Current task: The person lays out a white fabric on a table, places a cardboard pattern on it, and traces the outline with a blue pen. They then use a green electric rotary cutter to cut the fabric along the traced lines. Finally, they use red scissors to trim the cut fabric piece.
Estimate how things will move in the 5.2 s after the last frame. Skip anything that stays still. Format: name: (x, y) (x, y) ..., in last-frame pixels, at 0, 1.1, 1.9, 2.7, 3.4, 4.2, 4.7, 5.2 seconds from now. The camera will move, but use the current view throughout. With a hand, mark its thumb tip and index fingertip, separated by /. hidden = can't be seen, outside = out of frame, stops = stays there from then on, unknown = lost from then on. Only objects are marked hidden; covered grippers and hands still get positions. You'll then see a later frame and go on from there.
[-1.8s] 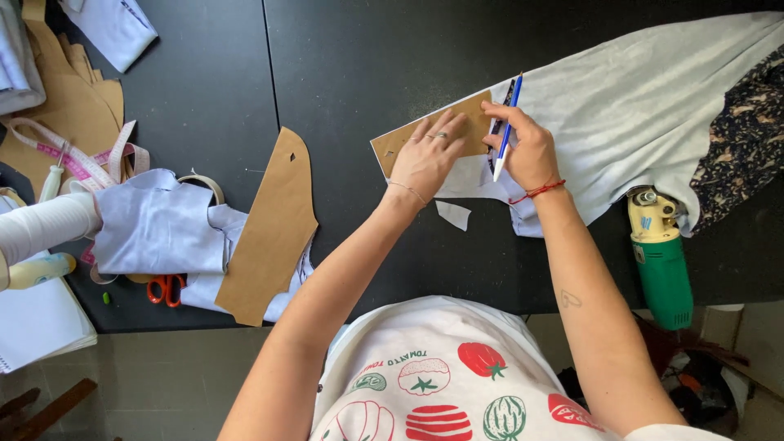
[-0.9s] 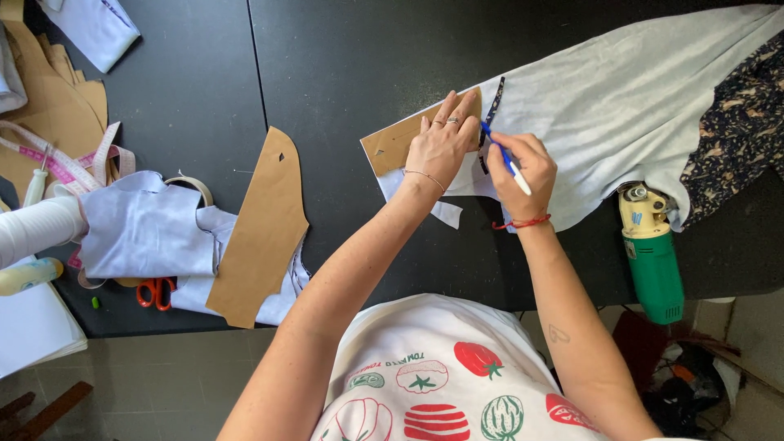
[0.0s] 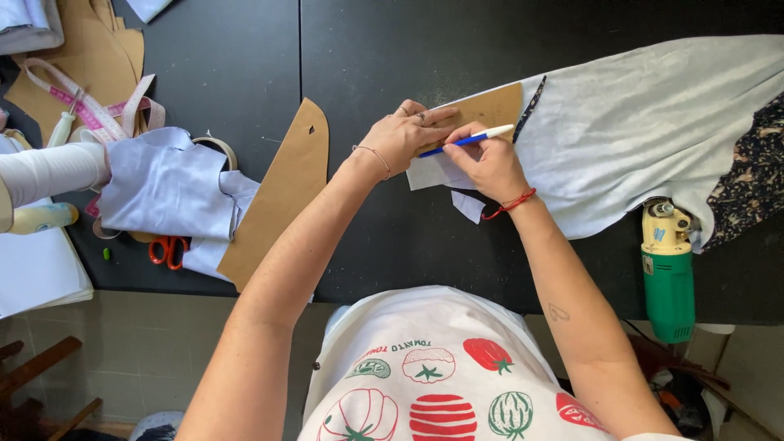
blue pen: (467, 141) (548, 230) stops
folded cardboard sleeve pattern: (478, 113) (353, 76) (325, 93) stops
green electric rotary cutter: (668, 269) (664, 255) (520, 276) (516, 235) (519, 195) (532, 140) (539, 215) (523, 265)
small white fabric sleeve piece: hidden hidden hidden hidden hidden (458, 140) (439, 172) (444, 171)
left hand: (419, 149)/(454, 134) (339, 121)/(312, 74) (472, 200)/(486, 185) (465, 197)/(479, 181) (465, 196)/(480, 182) (479, 212)/(487, 195) (433, 245)/(441, 236) (438, 250)/(447, 239)
right hand: (445, 146)/(449, 140) (633, 274)/(690, 264) (494, 282)/(532, 253) (486, 230)/(533, 207) (490, 191)/(533, 178) (504, 143)/(548, 127) (520, 230)/(554, 193) (510, 287)/(528, 241)

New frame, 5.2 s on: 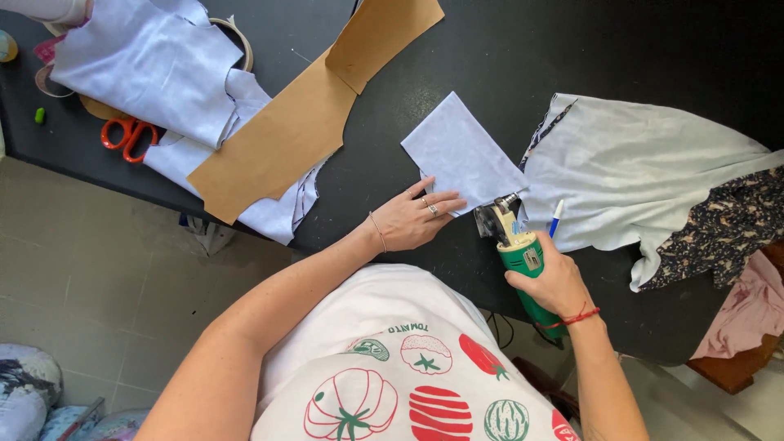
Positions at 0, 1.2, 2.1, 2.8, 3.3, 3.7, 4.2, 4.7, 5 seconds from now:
green electric rotary cutter: (522, 257) (493, 187) (463, 156) (587, 298) (586, 287) (589, 299) stops
red scissors: (129, 136) (129, 136) (129, 136) (129, 136) (129, 136) (129, 136) (140, 119) (103, 222) (354, 212)
small white fabric sleeve piece: (463, 153) (444, 144) (466, 147) stops
white fabric offcut: hidden hidden (427, 183) (395, 188) (318, 252) (85, 268) hidden hidden hidden
left hand: (442, 224)/(454, 217) (440, 225)/(454, 219) (436, 232)/(447, 226) (424, 220)/(425, 214) (311, 254)/(312, 262) (98, 266)/(82, 261) (146, 133)/(110, 118) (92, 227)/(96, 240) (323, 211)/(348, 217)
right hand: (501, 275)/(524, 239) (470, 208)/(495, 174) (453, 188)/(467, 135) (554, 314)/(610, 324) (572, 278)/(610, 269) (456, 158)/(459, 142) (320, 228)/(314, 203) (294, 249)/(282, 241) (343, 257)/(333, 244)

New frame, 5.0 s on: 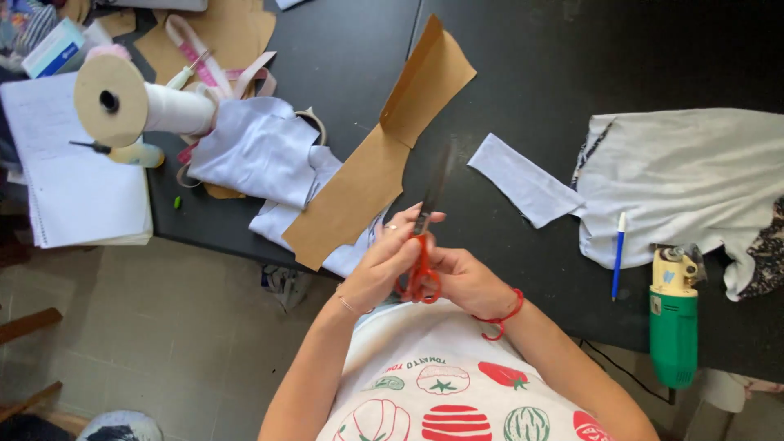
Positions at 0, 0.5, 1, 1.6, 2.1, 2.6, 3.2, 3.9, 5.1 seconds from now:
red scissors: (423, 239) (577, 234) (602, 255) (584, 252) (574, 253) (578, 234) (573, 232) (585, 229) (615, 216)
small white fabric sleeve piece: (523, 180) (523, 180) (530, 195) (536, 128) (537, 125) (563, 127) (570, 134) (567, 152) (562, 177)
left hand: (402, 236)/(421, 240) (583, 242)/(573, 244) (520, 176)/(529, 158) (514, 118)/(530, 102) (516, 126)/(526, 96) (574, 151)/(563, 133) (586, 160)/(575, 142) (579, 183)/(572, 160) (574, 207)/(564, 186)
right hand: (418, 277)/(408, 267) (550, 270)/(564, 237) (593, 272)/(582, 257) (627, 287)/(553, 259) (645, 298)/(542, 256) (650, 282)/(540, 232) (638, 283)/(539, 232) (630, 277)/(553, 232) (640, 257)/(582, 219)

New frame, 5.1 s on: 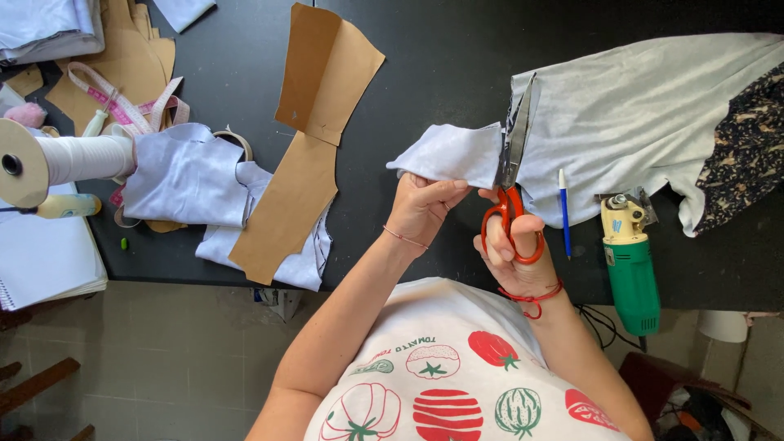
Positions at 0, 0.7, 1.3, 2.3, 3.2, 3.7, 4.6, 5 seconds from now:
red scissors: (510, 184) (493, 210) (477, 239) stops
small white fabric sleeve piece: (451, 154) (389, 176) (404, 214) (452, 199) (460, 199) (462, 196) stops
stack of white cut fabric pieces: (261, 233) (261, 233) (261, 233) (261, 233) (320, 210) (309, 208) (337, 189) (317, 193)
left hand: (469, 182)/(459, 162) (409, 193)/(394, 163) (366, 270)/(371, 246) (347, 265)/(337, 240) (238, 230)/(247, 218) (262, 223)/(241, 203) (310, 191)/(287, 177) (300, 253)/(305, 246)
right hand: (534, 221)/(483, 192) (491, 237)/(501, 218) (424, 202)/(419, 192) (461, 196)/(465, 176) (470, 188)/(474, 166) stops

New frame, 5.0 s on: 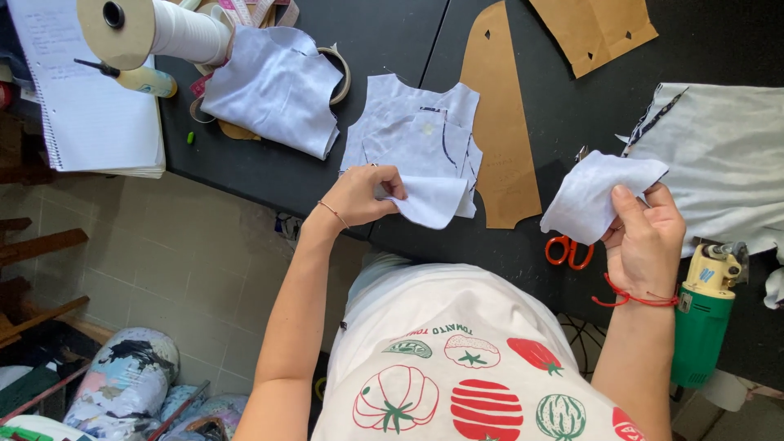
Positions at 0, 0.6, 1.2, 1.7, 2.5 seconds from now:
small white fabric sleeve piece: (598, 194) (558, 147) (556, 156) hidden hidden
stack of white cut fabric pieces: (414, 147) (415, 145) (408, 163) (414, 142) (386, 158)
left hand: (390, 205)/(397, 200) (403, 153)/(386, 152) (400, 247)/(409, 242) (423, 187)/(427, 172) (369, 162)/(377, 130)
right hand: (617, 190)/(627, 172) (574, 150)/(582, 133) (581, 151)/(591, 132) (527, 182)/(525, 158) (576, 137)/(583, 108)

